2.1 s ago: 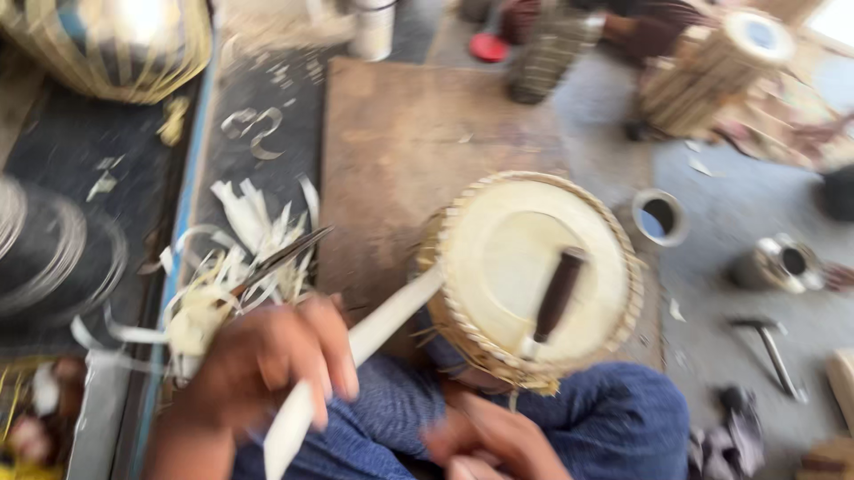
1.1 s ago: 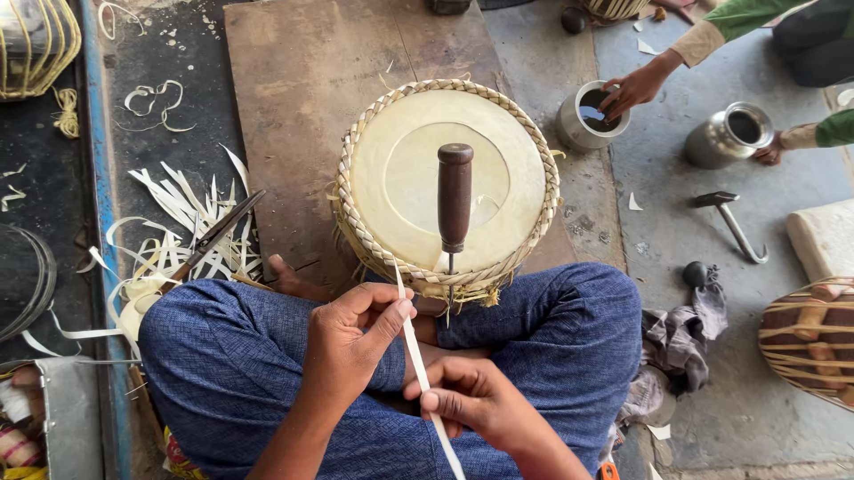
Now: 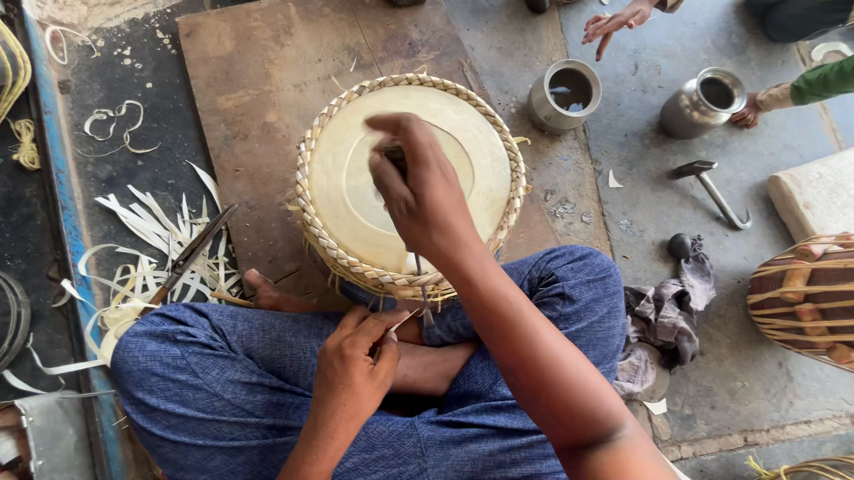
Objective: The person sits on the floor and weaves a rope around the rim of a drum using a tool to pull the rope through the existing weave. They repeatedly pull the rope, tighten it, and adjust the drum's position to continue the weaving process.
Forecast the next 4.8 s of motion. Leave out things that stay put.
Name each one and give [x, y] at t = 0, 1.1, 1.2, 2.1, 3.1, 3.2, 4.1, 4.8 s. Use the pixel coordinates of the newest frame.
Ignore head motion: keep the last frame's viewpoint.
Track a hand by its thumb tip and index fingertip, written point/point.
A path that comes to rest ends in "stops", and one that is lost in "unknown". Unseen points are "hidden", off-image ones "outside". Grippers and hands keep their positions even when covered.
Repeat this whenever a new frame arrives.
metal drum with cream skin and braided rim: [407, 191] [407, 191] [407, 191] [375, 165] [370, 202] [367, 203] [389, 193] [403, 201]
awl with dark wooden handle: [400, 187] [408, 206] [408, 204] [383, 132] hidden hidden [444, 352] [456, 364]
white rawhide lacing strip: [395, 329] [313, 373] [311, 372] [399, 271] [422, 253] [425, 258] [445, 253] [426, 244]
left hand: [390, 336]/[400, 310] [407, 310]/[396, 303] [407, 307]/[395, 294] [418, 280]/[436, 268] [415, 288]/[433, 272] [417, 295]/[431, 274] [409, 299]/[405, 301] [399, 298]/[398, 272]
right hand: [374, 162]/[379, 136] [402, 145]/[402, 155] [400, 147]/[398, 149] [418, 80]/[368, 63] [525, 324]/[505, 298] [456, 377]/[438, 347] [438, 263]/[441, 258] [458, 368]/[457, 339]

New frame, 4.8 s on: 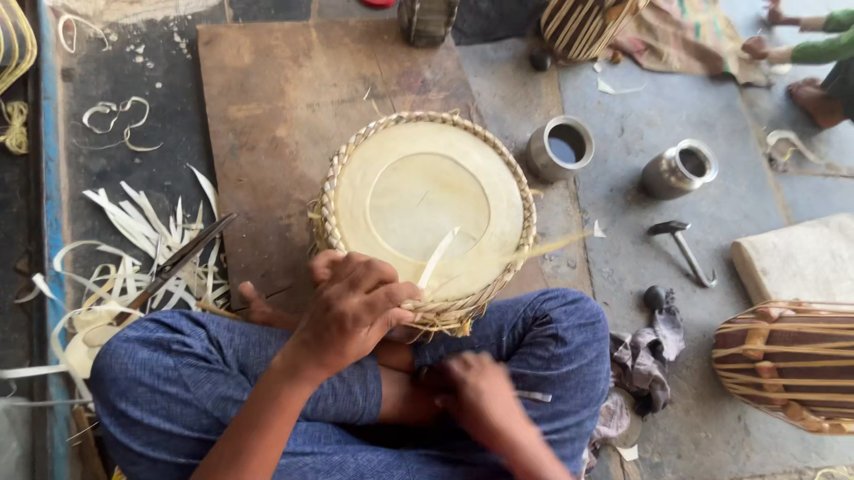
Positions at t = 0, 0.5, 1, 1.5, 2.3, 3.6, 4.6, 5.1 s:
metal drum with cream skin and braided rim: [427, 221] [396, 209] [388, 192] [386, 199] [385, 204] [400, 211] [398, 216] [396, 219]
awl with dark wooden handle: [447, 384] [580, 280] [493, 219] [514, 297] [464, 381] [452, 399] [432, 382] [434, 389]
white rawhide lacing strip: [438, 264] [428, 236] [428, 222] [423, 238] [420, 239] [430, 308] [408, 277] [398, 280]
left hand: [406, 316]/[409, 290] [422, 317]/[426, 283] [419, 305]/[426, 277] [419, 305]/[426, 278] [415, 303]/[424, 274] [427, 348]/[423, 336] [403, 274]/[389, 276] [399, 283]/[384, 286]
right hand: [447, 388]/[448, 359] [598, 281]/[645, 236] [530, 227]/[568, 192] [531, 328]/[521, 297] [473, 388]/[459, 348] [454, 350]/[447, 351] [411, 392]/[416, 350] [426, 392]/[415, 354]

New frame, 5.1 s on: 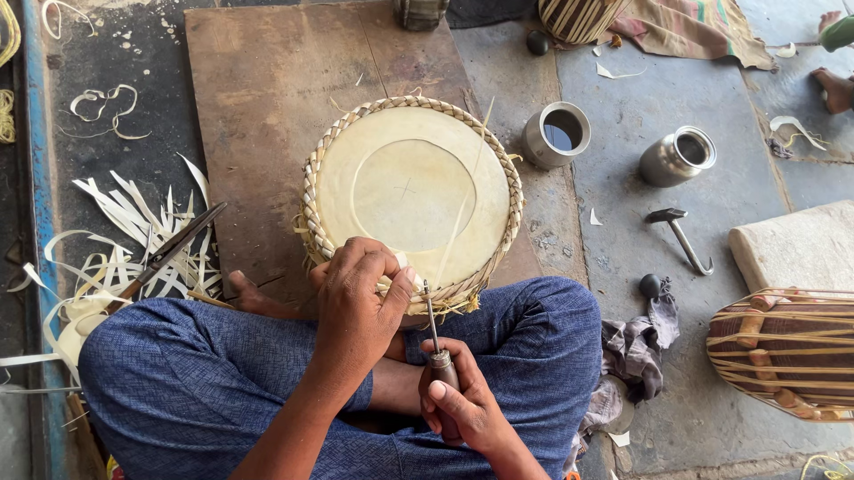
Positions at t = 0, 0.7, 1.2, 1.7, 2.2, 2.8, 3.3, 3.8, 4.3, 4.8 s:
metal drum with cream skin and braided rim: [411, 209] [410, 208] [411, 207] [412, 204] [413, 207] [415, 209] [410, 206] [410, 200] [403, 194] [403, 193]
awl with dark wooden handle: [444, 380] [444, 381] [443, 381] [442, 375] [444, 385] [432, 366] [432, 366] [530, 381] [526, 232] [499, 232]
white rawhide lacing strip: [411, 271] [410, 271] [411, 270] [431, 272] [430, 269] [430, 278] [430, 312] [440, 314] [437, 307] [437, 304]
left hand: [412, 273]/[398, 276] [410, 272]/[396, 274] [419, 276]/[405, 276] [435, 292]/[426, 290] [423, 301]/[423, 286] [416, 307]/[417, 284] [417, 307]/[417, 292] [427, 312]/[422, 288] [434, 306]/[423, 290] [442, 310]/[423, 285]
right hand: [436, 383]/[426, 345] [441, 382]/[423, 346] [439, 382]/[422, 346] [423, 383]/[436, 337] [448, 400]/[430, 389] [437, 321]/[452, 329] [450, 344]/[460, 338] [525, 408]/[527, 359] [589, 233]/[611, 192] [540, 245]/[571, 226]

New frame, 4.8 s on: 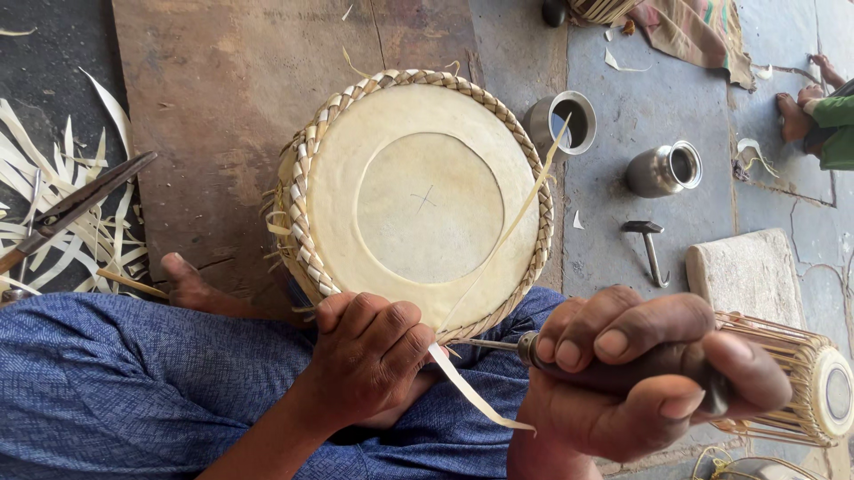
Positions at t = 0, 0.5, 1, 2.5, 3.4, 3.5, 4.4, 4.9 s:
metal drum with cream skin and braided rim: [416, 211] [413, 216] [411, 215] [416, 232] [416, 232] [416, 232] [412, 239] [413, 242]
awl with dark wooden handle: [614, 364] [573, 451] [544, 441] [459, 463] [459, 463] [459, 463] [435, 451] outside
white rawhide lacing strip: [443, 357] [442, 358] [440, 358] [478, 359] [445, 393] [428, 374] [426, 376] [427, 327]
left hand: [445, 361]/[429, 334] [429, 346]/[427, 335] [425, 344]/[426, 333] [443, 337]/[442, 315] [445, 380]/[421, 379] [424, 343]/[399, 341] [427, 333]/[405, 333] [427, 358]/[421, 346]
right hand: [681, 404]/[704, 363] outside/[617, 477] [534, 458]/[522, 402] [524, 423]/[506, 403] [493, 386]/[498, 331] [483, 407]/[491, 349] [439, 436]/[407, 393] outside/[495, 472]

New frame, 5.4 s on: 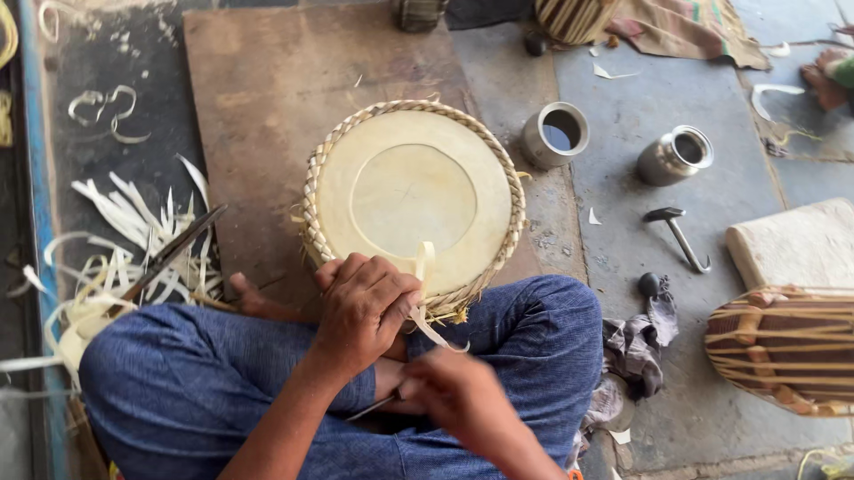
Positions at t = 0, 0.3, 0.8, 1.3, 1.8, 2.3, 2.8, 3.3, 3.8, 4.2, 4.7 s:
metal drum with cream skin and braided rim: [414, 213] [408, 209] [406, 200] [408, 200] [403, 198] [388, 217] [366, 201] [357, 191] [351, 190] [354, 186] [357, 172]
awl with dark wooden handle: [416, 389] [419, 373] [419, 373] [419, 373] [416, 378] [448, 369] [451, 256] [434, 240] [433, 231] [423, 231] [407, 248]
white rawhide lacing strip: [422, 300] [419, 283] [434, 333] [434, 334] [450, 331] [436, 229] [335, 101] [351, 104] [358, 109] [334, 104] [338, 88]
left hand: [418, 295]/[416, 289] [416, 302]/[412, 293] [406, 309]/[410, 293] [419, 318]/[421, 300] [412, 298]/[419, 291] [403, 202]/[381, 197] [359, 136]/[336, 158] [359, 145]/[348, 149] [357, 147]/[347, 154] [355, 143]/[343, 154] [366, 164]/[350, 162]
right hand: [412, 390]/[414, 378] [418, 332]/[431, 336] [518, 345]/[511, 373] [455, 337]/[457, 357] [445, 367]/[439, 357] [442, 399]/[438, 363] [453, 279]/[455, 227] [444, 253]/[446, 205] [451, 240]/[446, 207] [441, 244]/[436, 215] [409, 280]/[414, 230]

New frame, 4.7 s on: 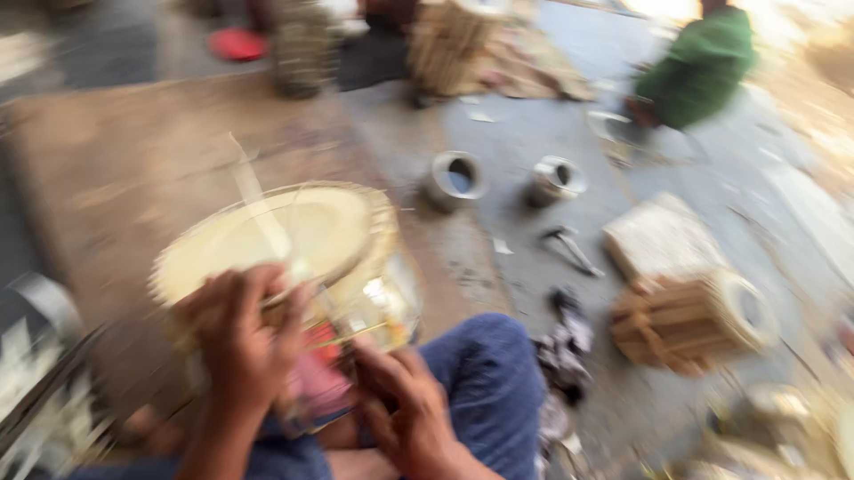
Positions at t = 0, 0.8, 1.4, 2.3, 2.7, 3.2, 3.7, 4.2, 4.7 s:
metal drum with cream skin and braided rim: [291, 293] [311, 262] [322, 315] [325, 330] [326, 325] [323, 325] [314, 326] [323, 314] [331, 322]
awl with dark wooden handle: [363, 373] [391, 425] [391, 425] [391, 425] [391, 425] [391, 425] [391, 425] [391, 424] outside
white rawhide lacing strip: [263, 213] [315, 271] [362, 337] [348, 290] [350, 293] [353, 297] [342, 307] [355, 300] [335, 291]
left hand: [303, 288]/[284, 287] [314, 294]/[314, 274] [356, 332]/[360, 317] [375, 318]/[361, 319] [368, 314]/[356, 317] [374, 317]/[360, 318] [367, 320]/[352, 325] [380, 341]/[369, 327] [356, 325]/[349, 318]
right hand: [364, 400]/[362, 344] [341, 314]/[332, 331] [389, 363]/[378, 361] [410, 314]/[393, 277] [408, 302]/[397, 281] [387, 322]/[385, 287] [392, 320]/[395, 269] [373, 444]/[384, 382] outside/[390, 465]

